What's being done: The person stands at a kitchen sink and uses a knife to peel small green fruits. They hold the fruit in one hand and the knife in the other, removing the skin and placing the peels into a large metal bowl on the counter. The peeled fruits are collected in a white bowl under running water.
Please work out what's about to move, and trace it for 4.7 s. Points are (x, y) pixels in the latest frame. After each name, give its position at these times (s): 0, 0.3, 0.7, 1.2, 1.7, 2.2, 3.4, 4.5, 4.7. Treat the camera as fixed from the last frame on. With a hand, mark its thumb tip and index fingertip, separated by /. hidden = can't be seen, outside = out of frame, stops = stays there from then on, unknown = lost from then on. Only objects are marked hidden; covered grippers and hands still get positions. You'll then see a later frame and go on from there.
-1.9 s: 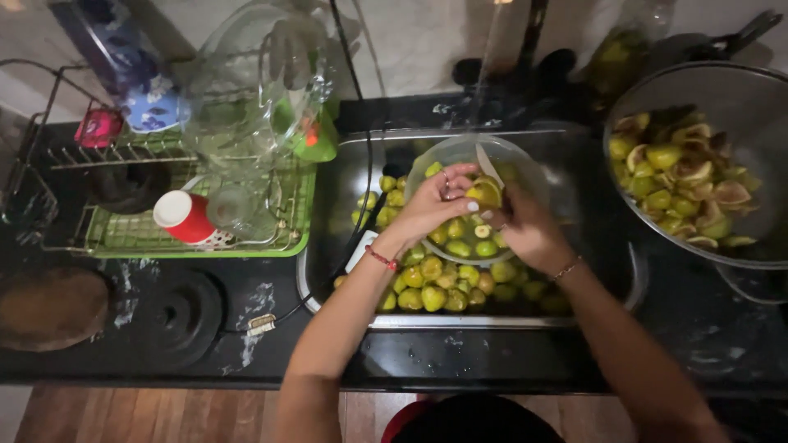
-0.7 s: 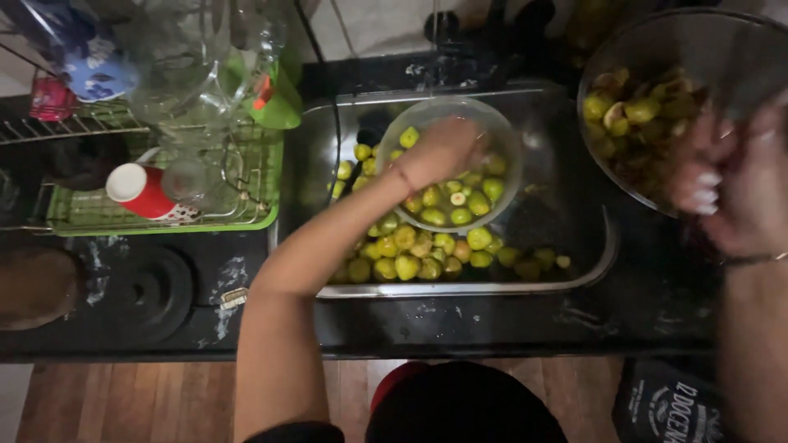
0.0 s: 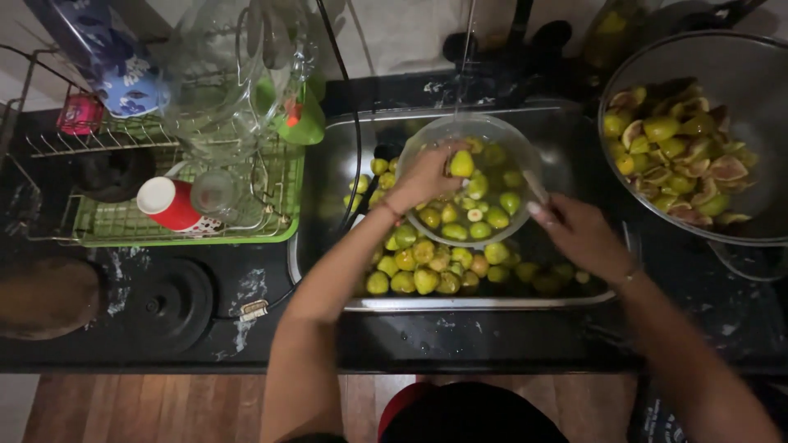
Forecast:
small kitchen knife: (539, 193) (503, 183) (465, 165) (475, 194) (458, 209) (523, 161) (752, 131) (533, 195) (524, 184)
green fig: (461, 164) (466, 185) (453, 189) (458, 183) (455, 170) (502, 167) (774, 85) hidden hidden
left hand: (464, 190)/(462, 155) (463, 201)/(466, 165) (449, 203)/(449, 171) (460, 193)/(454, 177) (454, 180)/(447, 162) (492, 177)/(484, 155) (768, 93)/(758, 82) (488, 199)/(482, 173) (472, 193)/(464, 162)
right hand: (531, 208)/(545, 206) (463, 206)/(496, 191) (449, 212)/(479, 191) (455, 201)/(484, 207) (459, 210)/(479, 224) (510, 188)/(523, 198) (782, 92)/(748, 162) (539, 206)/(534, 232) (508, 203)/(522, 210)

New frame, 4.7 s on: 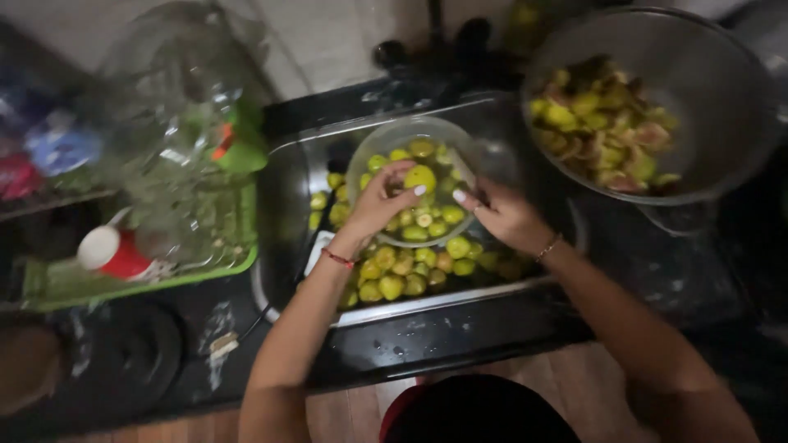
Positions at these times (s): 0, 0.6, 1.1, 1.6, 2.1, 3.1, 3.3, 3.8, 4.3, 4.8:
small kitchen knife: (468, 176) (409, 169) (407, 205) (426, 158) (420, 164) hidden hidden hidden hidden (412, 170)
green fig: (419, 181) (399, 188) (392, 170) (409, 180) (408, 185) (613, 67) (657, 73) hidden hidden hidden
left hand: (420, 193)/(410, 164) (402, 195)/(386, 178) (388, 177)/(379, 170) (399, 194)/(396, 167) (401, 195)/(394, 165) (593, 79)/(568, 97) (668, 60)/(658, 42) (446, 169)/(440, 176) (429, 195)/(422, 173) (414, 203)/(406, 178)
right hand: (456, 197)/(471, 202) (398, 206)/(434, 197) (413, 215)/(435, 218) (424, 170)/(435, 187) (429, 182)/(430, 203) (621, 76)/(597, 127) (680, 61)/(664, 119) (699, 112)/(656, 160) (467, 201)/(479, 216) (415, 218)/(439, 194)

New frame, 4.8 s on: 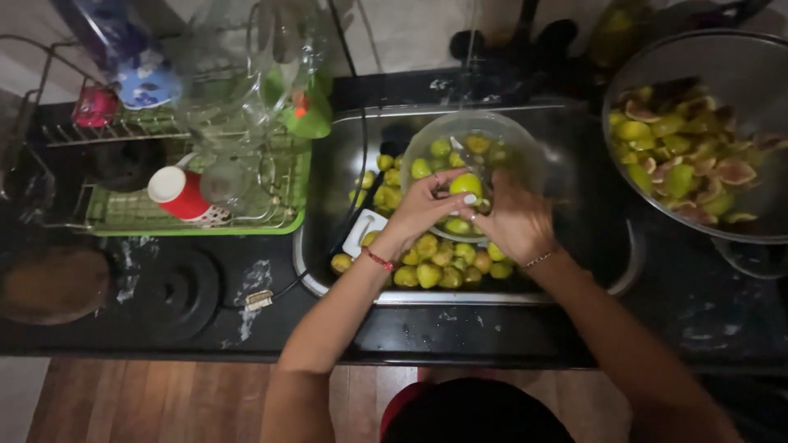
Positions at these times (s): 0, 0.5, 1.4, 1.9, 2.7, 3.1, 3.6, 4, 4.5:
small kitchen knife: (473, 165) (469, 177) (482, 138) (452, 155) (505, 137) (599, 103) (778, 92) hidden hidden
green fig: (465, 188) (464, 184) (478, 167) (467, 155) (488, 157) (592, 127) (747, 104) hidden hidden
left hand: (473, 198)/(466, 172) (449, 184)/(461, 175) (480, 182)/(467, 143) (472, 165)/(459, 142) (486, 178)/(481, 131) (580, 148)/(578, 102) (762, 99)/(741, 80) (669, 111)/(666, 101) (468, 211)/(461, 203)
right hand: (467, 212)/(495, 193) (469, 197)/(490, 201) (469, 186)/(503, 160) (470, 180)/(490, 182) (495, 155)/(502, 167) (597, 138)/(580, 134) outside/(787, 159) (714, 186)/(712, 174) (678, 162)/(705, 141)

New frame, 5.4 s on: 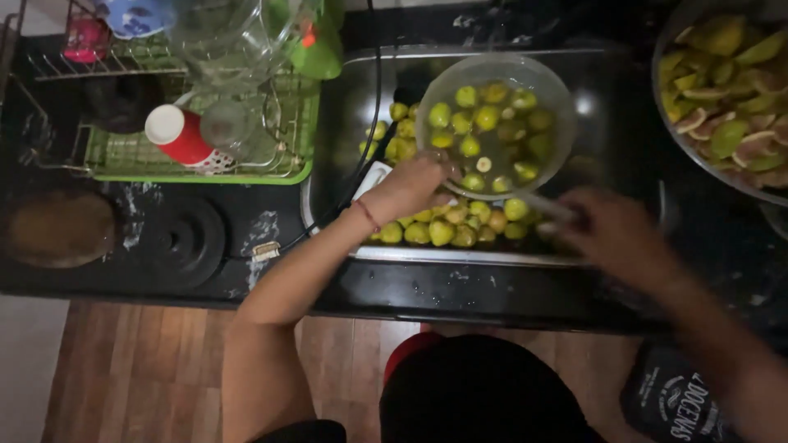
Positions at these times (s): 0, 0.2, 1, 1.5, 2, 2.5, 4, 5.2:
small kitchen knife: (545, 207) (478, 217) (457, 222) (433, 199) (410, 177) (490, 145) (443, 234) (460, 243)
left hand: (457, 202)/(458, 182) (445, 220)/(450, 199) (437, 207)/(432, 176) (396, 205)/(396, 185) (384, 205)/(375, 187) (374, 224)/(397, 193) (418, 209)/(408, 195) (427, 224)/(424, 208)
right hand: (554, 228)/(561, 203) (478, 245)/(489, 219) (460, 242)/(472, 229) (488, 224)/(499, 190) (430, 202)/(421, 176) (469, 173)/(482, 136) (458, 216)/(441, 213) (470, 232)/(467, 225)

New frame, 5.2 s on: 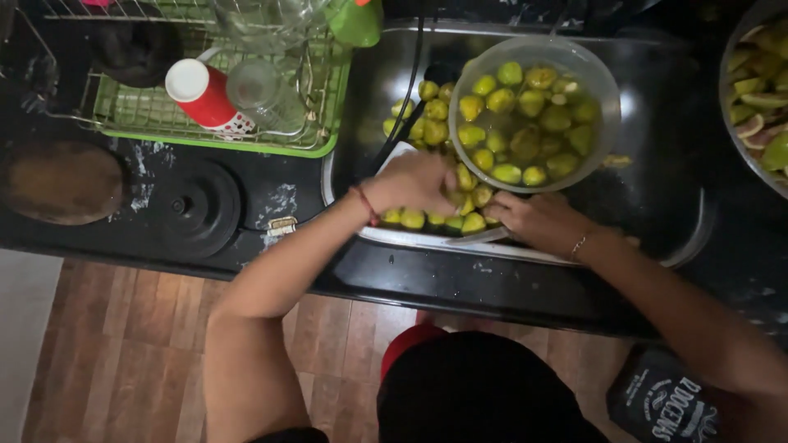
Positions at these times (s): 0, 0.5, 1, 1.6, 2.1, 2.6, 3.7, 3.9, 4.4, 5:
small kitchen knife: (486, 235) (601, 188) (542, 231) (565, 204) (474, 237) (575, 163) (590, 215) (593, 223) (602, 218) hidden
left hand: (458, 212)/(453, 195) (435, 217)/(416, 195) (450, 202)/(447, 179) (453, 203)/(469, 202) (473, 138)/(483, 103) (417, 214)/(441, 189) (560, 232)/(551, 229) (567, 223)/(566, 223) (571, 226)/(566, 215) (431, 187)/(446, 185)
right hand: (499, 225)/(495, 217) (576, 199)/(588, 172) (576, 217)/(534, 196) (565, 213)/(561, 170) (496, 217)/(464, 218) (555, 183)/(565, 146) (586, 242)/(587, 225) (601, 243)/(604, 210) (615, 246)/(616, 207) (659, 242)/(655, 197)

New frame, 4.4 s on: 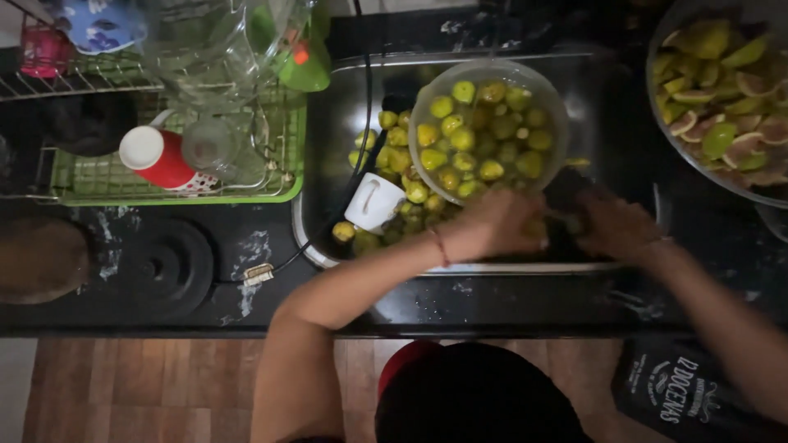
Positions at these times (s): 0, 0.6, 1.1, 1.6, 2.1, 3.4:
small kitchen knife: (566, 218) hidden hidden (547, 192) (443, 247) outside
left hand: (535, 234)/(529, 223) (400, 210)/(414, 206) (408, 224)/(407, 198) (418, 246)/(406, 217) (439, 187)/(434, 142) (410, 238)/(410, 204)
right hand: (583, 244)/(578, 206) (622, 236)/(611, 194) (527, 154)/(529, 139) (532, 202)/(531, 185) (463, 233)/(434, 227) (574, 13)/(579, 25)

